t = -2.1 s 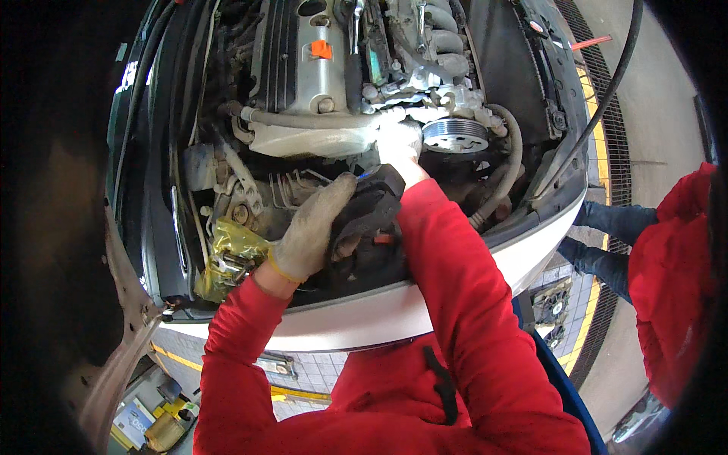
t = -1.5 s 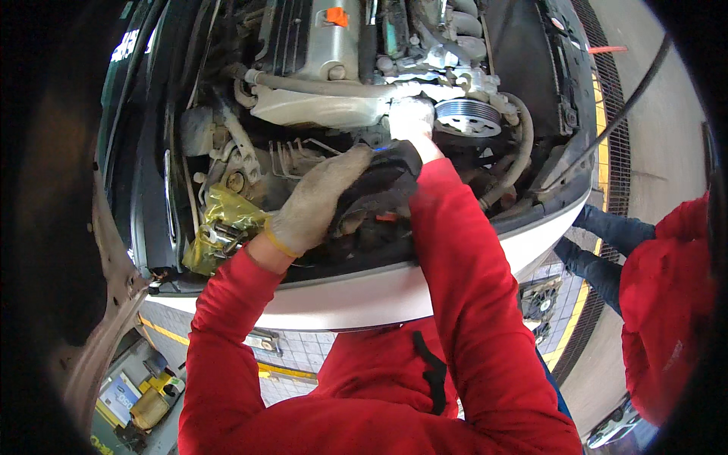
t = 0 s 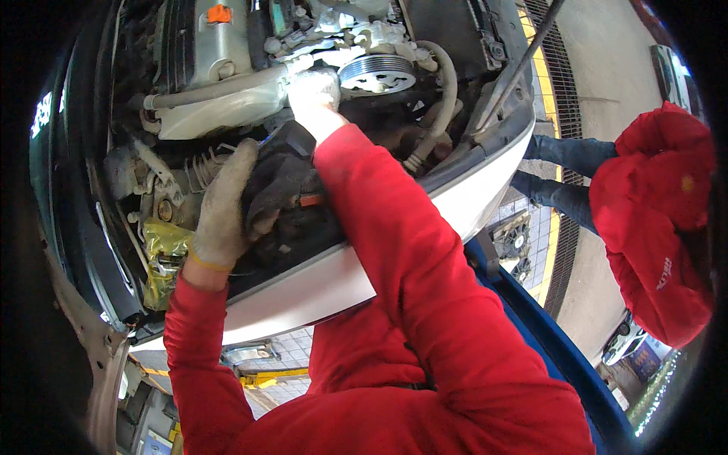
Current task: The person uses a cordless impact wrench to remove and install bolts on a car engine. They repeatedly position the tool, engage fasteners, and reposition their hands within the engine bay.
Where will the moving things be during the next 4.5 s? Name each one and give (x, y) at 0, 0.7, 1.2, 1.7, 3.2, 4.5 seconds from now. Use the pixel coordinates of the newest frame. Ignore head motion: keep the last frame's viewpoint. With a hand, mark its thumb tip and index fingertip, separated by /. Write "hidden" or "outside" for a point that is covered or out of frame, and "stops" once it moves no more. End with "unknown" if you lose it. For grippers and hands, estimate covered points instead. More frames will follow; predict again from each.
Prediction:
black portable work light with blue LEDs: (284, 154) (247, 156) (259, 156) (251, 148) (288, 165) (282, 163)
left hand: (270, 201)/(250, 142) (235, 188)/(217, 147) (246, 179)/(226, 141) (244, 184)/(233, 138) (277, 206)/(268, 158) (265, 205)/(253, 156)
right hand: (296, 75)/(297, 90) (278, 87)/(277, 87) (285, 75)/(290, 83) (282, 83)/(282, 83) (295, 79)/(297, 93) (296, 92)/(300, 99)

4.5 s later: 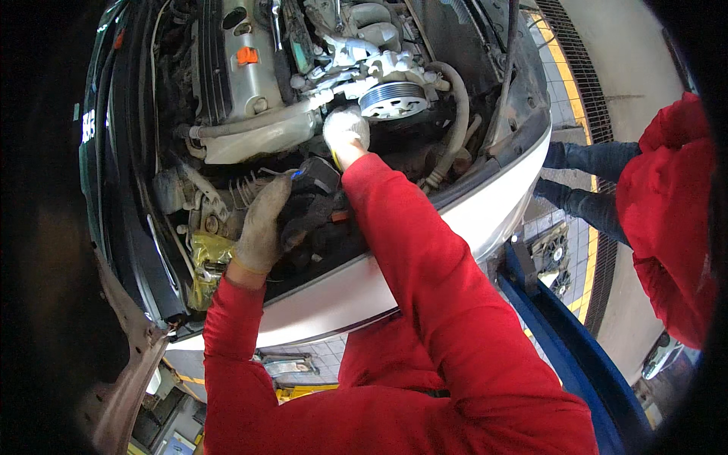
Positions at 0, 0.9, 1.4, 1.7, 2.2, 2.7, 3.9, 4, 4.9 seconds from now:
left hand: (301, 221)/(288, 178) (294, 210)/(286, 180) (303, 231)/(290, 183) (283, 195)/(298, 179) (307, 226)/(304, 173) (307, 222)/(305, 176) (298, 212)/(303, 180) (302, 215)/(307, 178) (304, 228)/(302, 182)
right hand: (328, 119)/(332, 125) (327, 118)/(330, 121) (333, 114)/(339, 113) (337, 110)/(341, 105) (341, 110)/(342, 112) (341, 105)/(341, 106) (338, 112)/(341, 114) (339, 108)/(340, 110) (327, 95)/(332, 107)

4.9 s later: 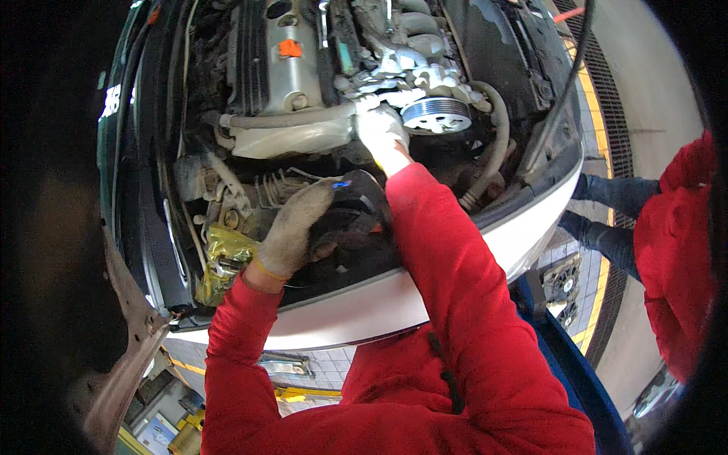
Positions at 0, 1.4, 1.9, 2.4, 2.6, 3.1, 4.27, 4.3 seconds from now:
black portable work light with blue LEDs: (357, 193) (356, 193) (359, 190) (354, 192) (359, 187) (364, 183) (368, 200) (374, 204)
left hand: (332, 235)/(337, 188) (333, 226)/(336, 179) (331, 235)/(336, 179) (325, 235)/(334, 182) (332, 234)/(336, 179) (333, 230)/(335, 178) (343, 209)/(349, 181) (342, 209)/(350, 183)
right hand: (366, 101)/(369, 115) (358, 108)/(365, 116) (354, 112)/(359, 119) (372, 130)/(373, 130) (374, 140)/(377, 132) (375, 119)/(380, 119) (387, 7)/outside (381, 1)/outside

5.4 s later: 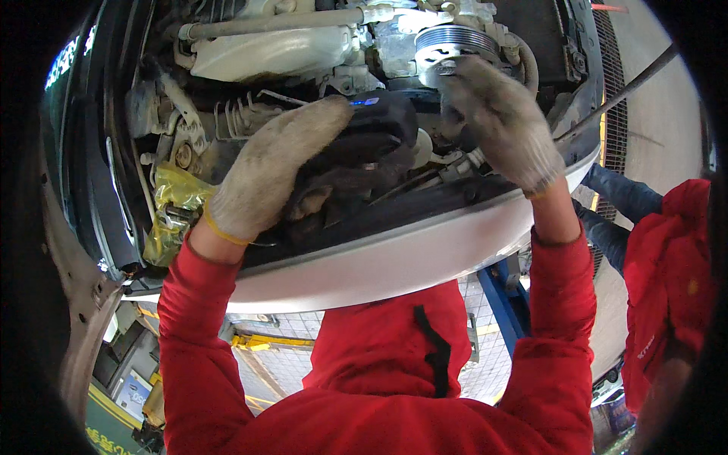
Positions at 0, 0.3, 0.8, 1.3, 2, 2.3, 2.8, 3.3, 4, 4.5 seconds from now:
black portable work light with blue LEDs: (373, 125) (384, 133) (388, 143) (372, 133) (374, 139) (373, 135) stops
small silver wrench: (448, 72) (396, 69) (384, 49) (376, 45) (375, 46) stops
left hand: (313, 174)/(341, 115) (335, 163)/(349, 114) (323, 167)/(359, 137) (309, 174)/(336, 127) (310, 175)/(343, 134) (310, 167)/(342, 133) (309, 171)/(343, 128) (308, 177)/(336, 125) (306, 178)/(335, 123) (311, 170)/(340, 126)
right hand: (456, 94)/(451, 79) (408, 88)/(404, 85) (381, 72)/(382, 71) (378, 63)/(379, 61) (373, 59)/(374, 56) (375, 68)/(382, 67) (380, 67)/(382, 67) (377, 61)/(384, 60) (374, 67)/(377, 70) (374, 57)/(380, 58)

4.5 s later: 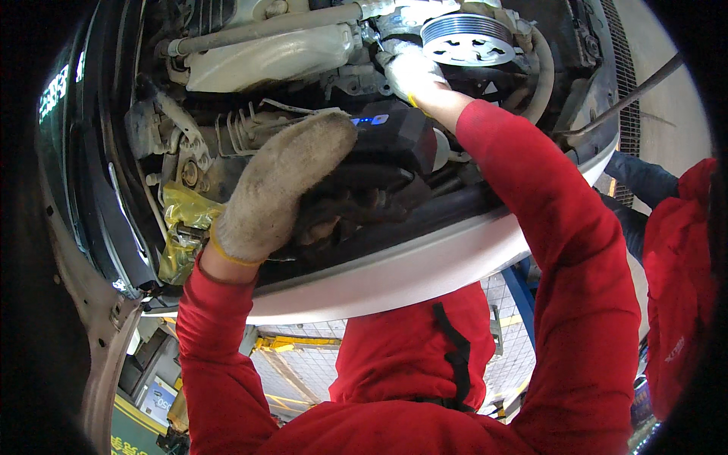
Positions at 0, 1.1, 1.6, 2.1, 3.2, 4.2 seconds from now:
black portable work light with blue LEDs: (384, 136) (388, 131) (401, 128) (396, 115) (403, 123) (403, 123)
left hand: (321, 183)/(348, 136) (323, 183)/(355, 122) (342, 155)/(368, 119) (334, 151)/(361, 109) (348, 147)/(368, 107) (333, 163)/(374, 113)
right hand: (380, 53)/(386, 53) (389, 68)/(390, 66) (375, 50)/(381, 45) (381, 48)/(383, 51) (375, 55)/(381, 52) (377, 57)/(383, 52)

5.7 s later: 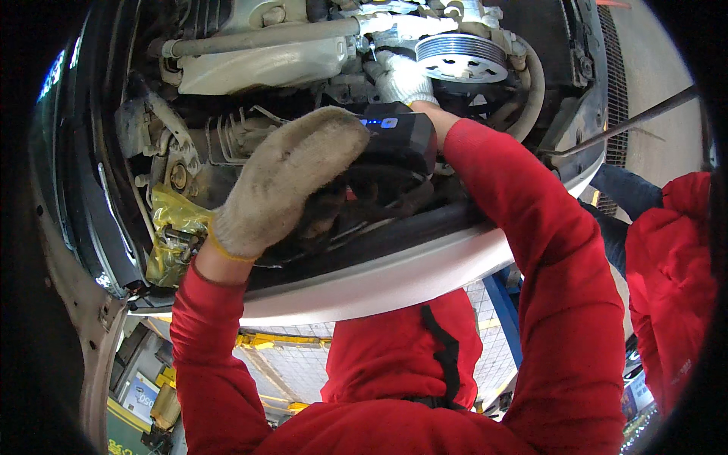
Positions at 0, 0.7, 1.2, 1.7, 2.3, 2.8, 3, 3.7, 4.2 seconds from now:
black portable work light with blue LEDs: (390, 141) (384, 144) (376, 142) (366, 152) (378, 139) (370, 137) (372, 141) (375, 138) (370, 130)
small silver wrench: (373, 56) (370, 58) (369, 64) (363, 69) (372, 61) hidden hidden hidden hidden
left hand: (346, 166)/(351, 125) (341, 160)/(348, 129) (330, 161)/(336, 123) (338, 138)/(358, 129) (337, 165)/(341, 121) (306, 186)/(336, 125) (316, 162)/(346, 131) (314, 162)/(344, 129) (312, 183)/(337, 128)
right hand: (372, 66)/(375, 61) (368, 73)/(371, 69) (363, 68)/(370, 76) (358, 74)/(367, 85) (372, 91)/(374, 93) (374, 81)/(382, 65) (364, 86)/(376, 45) (348, 67)/(358, 54) (359, 82)/(365, 62)

